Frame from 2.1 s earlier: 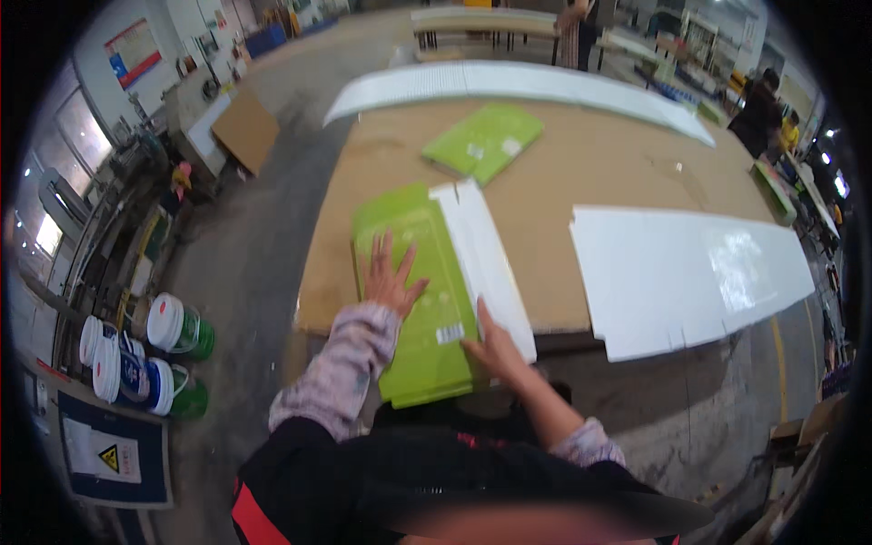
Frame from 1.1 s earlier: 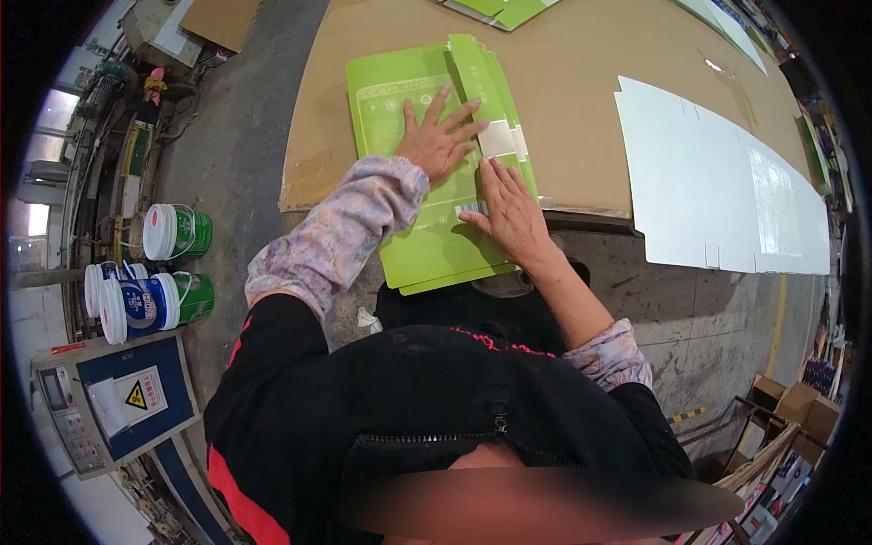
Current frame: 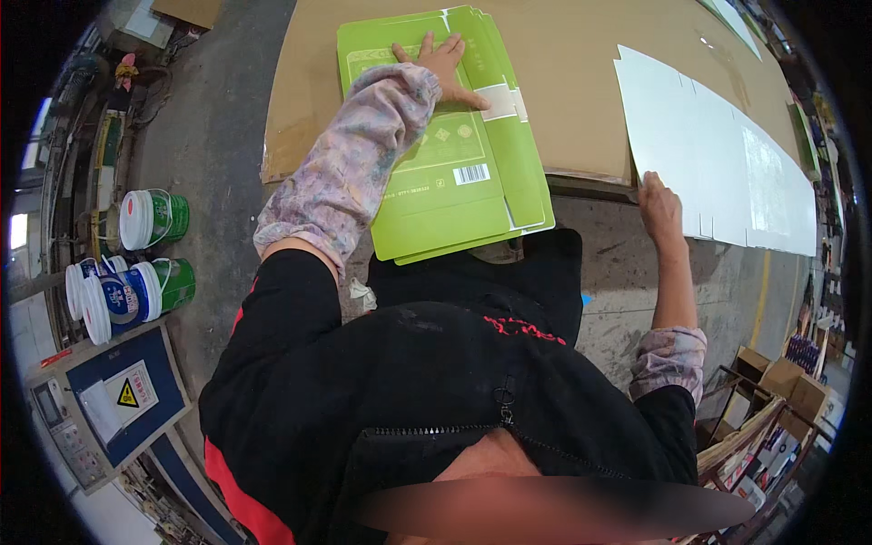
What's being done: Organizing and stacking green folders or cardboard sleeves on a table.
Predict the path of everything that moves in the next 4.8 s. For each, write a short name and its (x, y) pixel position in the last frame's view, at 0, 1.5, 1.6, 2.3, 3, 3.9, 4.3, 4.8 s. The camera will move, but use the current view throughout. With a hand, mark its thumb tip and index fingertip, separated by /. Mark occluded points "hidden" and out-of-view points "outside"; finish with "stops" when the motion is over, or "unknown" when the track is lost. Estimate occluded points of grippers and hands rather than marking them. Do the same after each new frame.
green and white cardboard sleeve: (715, 161) (442, 113) (446, 122) (439, 126) (423, 124) stops
left hand: (482, 112)/(458, 42) (431, 63)/(398, 20) (446, 88)/(431, 49) (476, 117)/(490, 90) (485, 90)/(491, 69) (479, 63)/(475, 43) (478, 53)/(469, 35) (480, 115)/(493, 99)
right hand: (647, 185)/(649, 179) (509, 155)/(521, 121) (522, 166)/(537, 131) (543, 108)/(539, 92) (467, 160)/(504, 107) (475, 215)/(508, 153) (475, 211)/(508, 151) (478, 206)/(512, 149)

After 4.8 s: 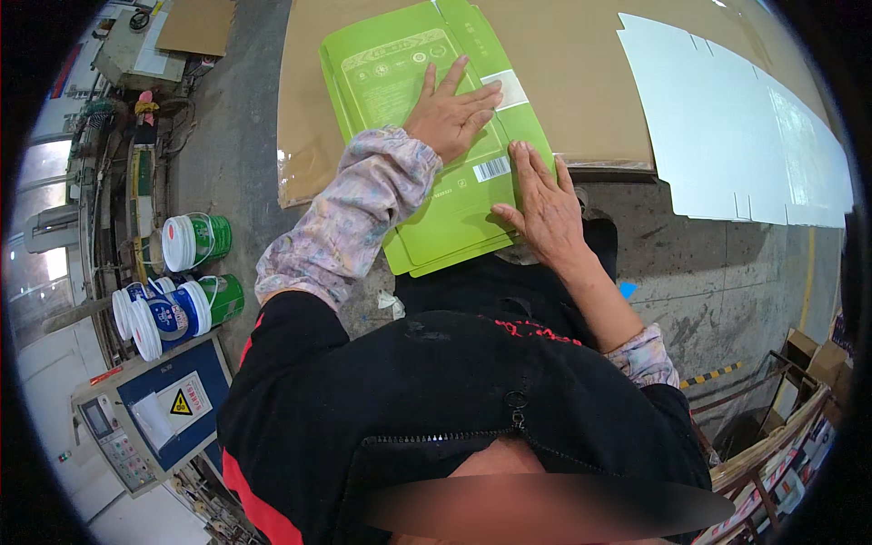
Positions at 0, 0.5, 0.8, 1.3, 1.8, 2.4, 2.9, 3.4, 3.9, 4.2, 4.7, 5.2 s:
green and white cardboard sleeve: (433, 134) (431, 129) (434, 126) (447, 131) (442, 128) (444, 130) (444, 117) (439, 107) outside outside outside outside
green and white cardboard sleeve: (733, 134) (733, 134) (733, 134) (733, 134) (733, 134) (733, 134) (733, 134) (733, 134) (733, 134) (733, 134) (733, 134) (766, 139)
left hand: (486, 113)/(498, 94) (488, 129)/(504, 107) (493, 130)/(507, 94) (478, 107)/(462, 42) (487, 109)/(462, 51) (489, 96)/(461, 44) (410, 78)/(364, 39) (371, 112)/(329, 90) (333, 136)/(323, 126) (297, 182)/(297, 179) (295, 152)/(295, 150) (482, 143)/(473, 87)
right hand: (496, 208)/(522, 145) (497, 208)/(522, 145) (499, 208)/(522, 146) (644, 163)/(675, 130) (568, 143)/(583, 110) (589, 139)/(615, 107) (628, 144)/(644, 128) (545, 149)/(544, 132) (701, 40)/(687, 36) (695, 3)/(694, 11) (657, 177)/(693, 149) (691, 178)/(691, 172)

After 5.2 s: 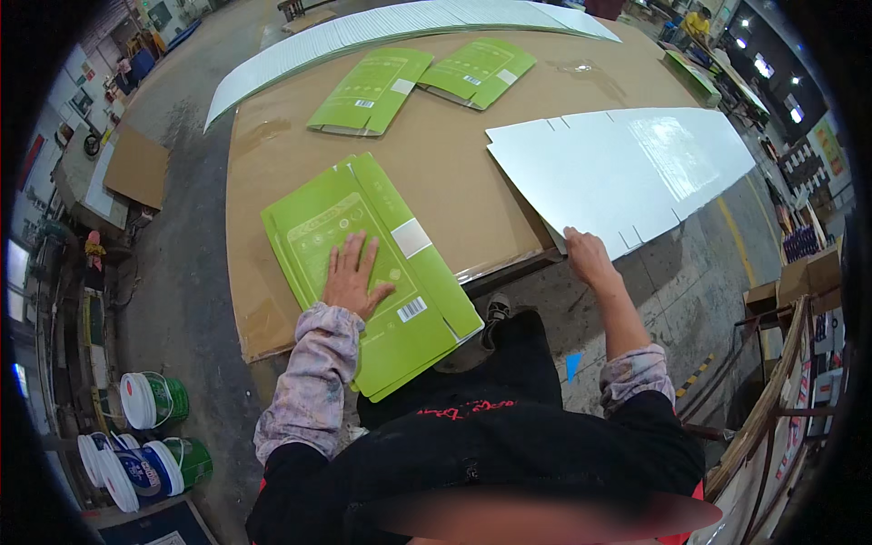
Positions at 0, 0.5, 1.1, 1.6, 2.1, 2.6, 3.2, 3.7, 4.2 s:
green and white cardboard sleeve: (627, 170) (595, 149) (375, 234) (344, 277) (356, 286) (346, 299) stops
left hand: (389, 285)/(372, 240) (323, 250)/(335, 257) (265, 254)/(278, 228) (306, 266)/(259, 241) (373, 296)/(356, 246) (379, 292)/(361, 243) (391, 272)/(379, 230) (355, 219)/(339, 196) (368, 258)/(377, 243)
right hand: (574, 243)/(573, 238) (623, 173)/(615, 160) (454, 241)/(437, 255) (422, 315)/(412, 330) (480, 240)/(479, 230) (421, 279)/(420, 245) (404, 328)/(401, 277) (405, 332)/(402, 282) (390, 282)/(387, 241)

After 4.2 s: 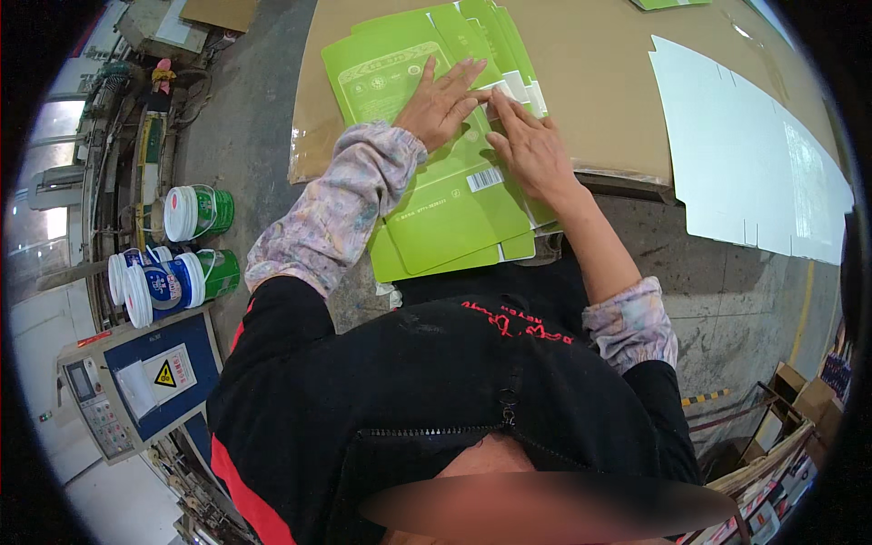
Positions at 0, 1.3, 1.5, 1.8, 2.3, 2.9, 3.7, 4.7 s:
green and white cardboard sleeve: (436, 143) (430, 148) (430, 148) (432, 148) (432, 149) (432, 143) (463, 259) (463, 259)
green and white cardboard sleeve: (747, 161) (747, 161) (747, 161) (747, 161) (747, 161) (747, 161) (775, 155) (590, 67)
left hand: (472, 101)/(488, 89) (450, 83)/(411, 38) (449, 82)/(410, 38) (444, 82)/(405, 39) (439, 77)/(402, 41) (443, 75)/(425, 38) (448, 76)/(453, 88) (563, 76)/(588, 83)
right hand: (491, 137)/(503, 90) (478, 153)/(483, 98) (470, 140)/(476, 82) (453, 115)/(464, 58) (442, 91)/(454, 43) (662, 186)/(699, 155) (753, 184)/(755, 162) (740, 141)/(735, 94)

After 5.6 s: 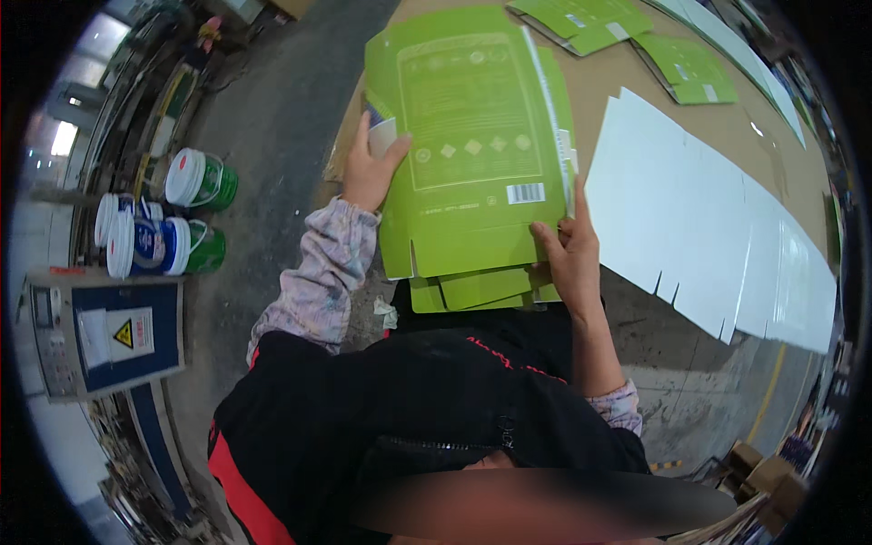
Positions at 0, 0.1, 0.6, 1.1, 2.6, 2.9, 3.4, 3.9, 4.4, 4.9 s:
green and white cardboard sleeve: (470, 143) (470, 138) (459, 164) (452, 141) (494, 160) (487, 167) (485, 168) (474, 176) (465, 173) (458, 175)
left hand: (404, 139)/(367, 114) (398, 125)/(372, 102) (362, 149)/(400, 133) (388, 148)/(383, 135) (533, 178)/(525, 131) unknown
right hand: (537, 230)/(574, 183) (536, 229)/(577, 175) (493, 242)/(546, 167) (508, 244)/(539, 188) (604, 190)/(606, 181) (590, 177)/(575, 174) (615, 167)/(575, 160) (539, 183)/(546, 145) (494, 209)/(525, 157) unknown

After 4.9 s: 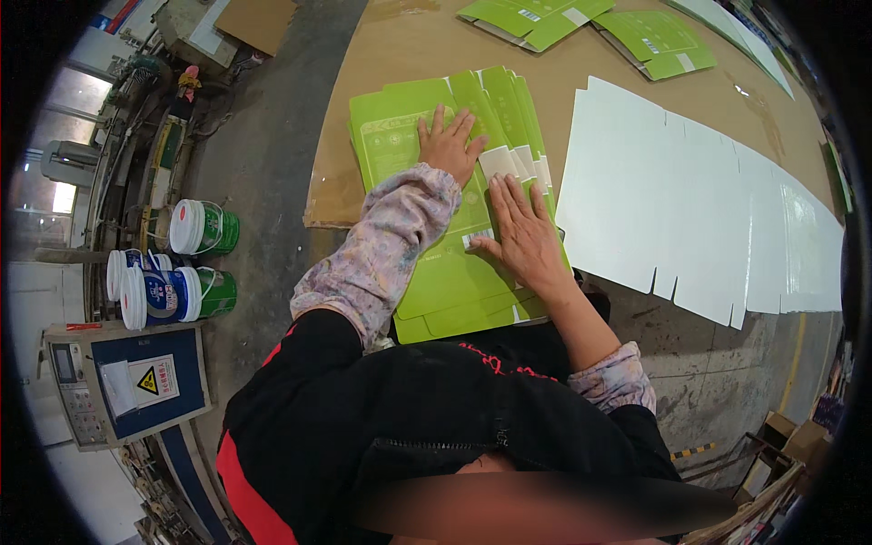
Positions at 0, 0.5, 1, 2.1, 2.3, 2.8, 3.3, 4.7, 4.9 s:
green and white cardboard sleeve: (688, 207) (688, 207) (688, 207) (706, 215) (715, 211) (583, 107) (491, 154) (467, 180) (467, 178)
left hand: (482, 139)/(469, 115) (478, 131)/(458, 103) (492, 177)/(480, 142) (468, 156)/(473, 138) (469, 155)/(475, 139) (445, 140)/(450, 144) (386, 131)/(394, 111) (476, 182)/(464, 139) (485, 188)/(476, 143)

